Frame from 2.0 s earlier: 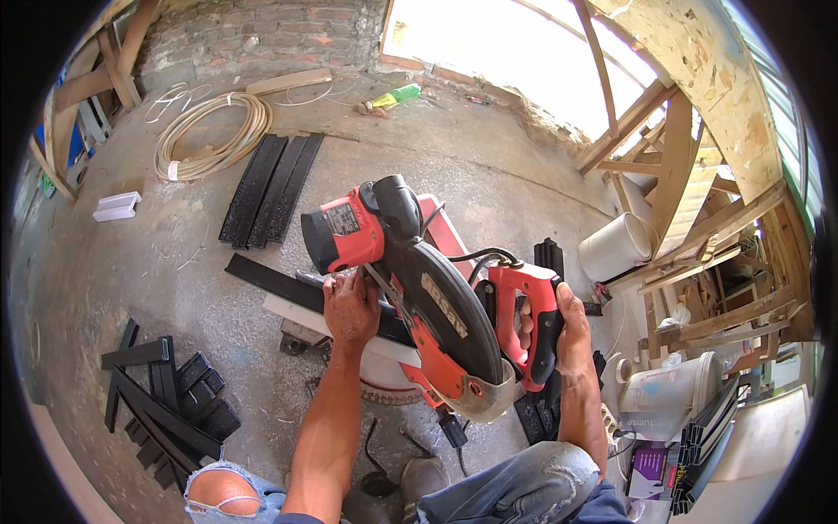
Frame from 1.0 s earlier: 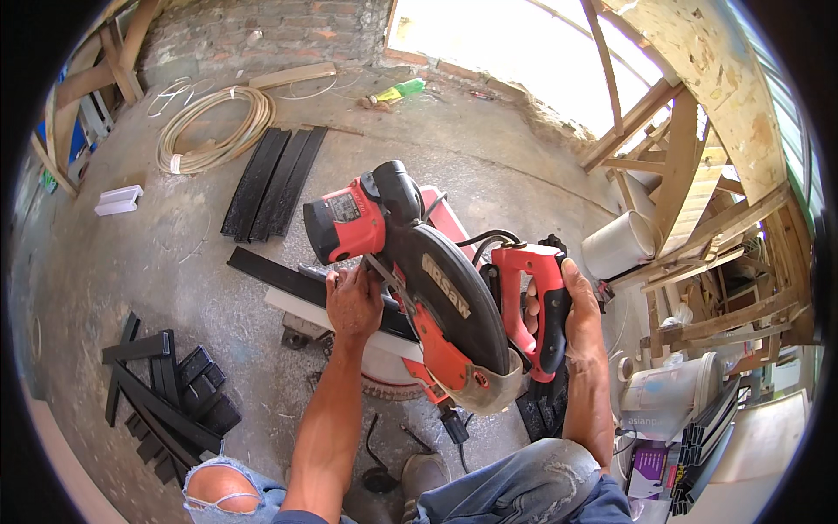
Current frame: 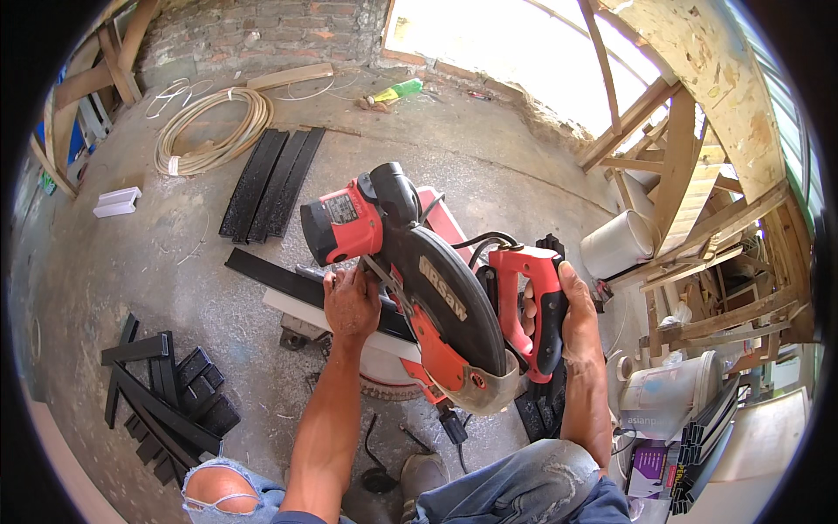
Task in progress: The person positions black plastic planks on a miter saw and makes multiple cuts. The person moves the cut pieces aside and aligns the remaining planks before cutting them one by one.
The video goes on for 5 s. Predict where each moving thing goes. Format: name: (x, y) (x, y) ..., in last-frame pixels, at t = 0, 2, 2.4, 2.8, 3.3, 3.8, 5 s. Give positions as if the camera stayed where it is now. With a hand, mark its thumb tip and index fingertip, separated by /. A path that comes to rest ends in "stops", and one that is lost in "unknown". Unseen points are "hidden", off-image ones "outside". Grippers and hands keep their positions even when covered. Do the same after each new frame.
red and black miter saw: (431, 279) (431, 283) (431, 288) (431, 290) (432, 295) (433, 297) (430, 284)
right hand: (572, 260)/(526, 287) (569, 270)/(528, 292) (571, 277)/(527, 298) (568, 283)/(526, 304) (569, 291)/(525, 312) (573, 295)/(524, 318) (569, 270)/(528, 294)

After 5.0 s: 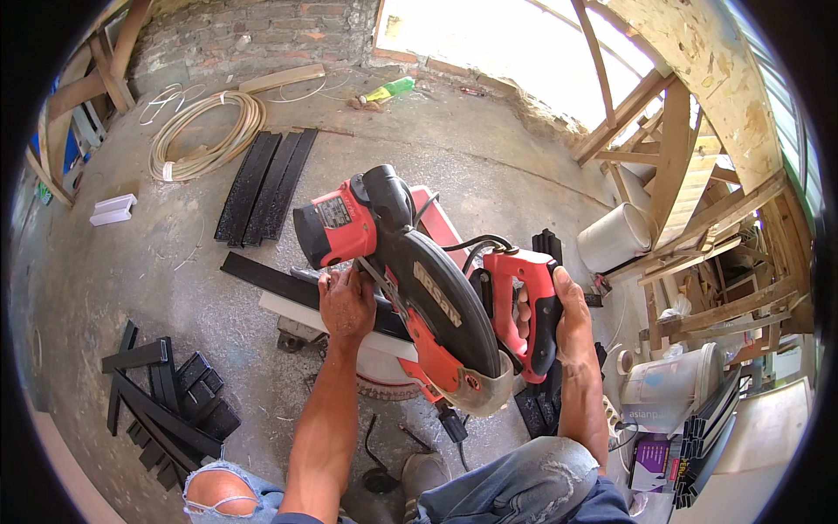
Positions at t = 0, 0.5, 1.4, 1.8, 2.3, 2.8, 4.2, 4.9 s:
right hand: (564, 266)/(523, 291) (564, 254)/(521, 284) (564, 261)/(523, 288) (564, 269)/(523, 293) (569, 286)/(519, 311) stops

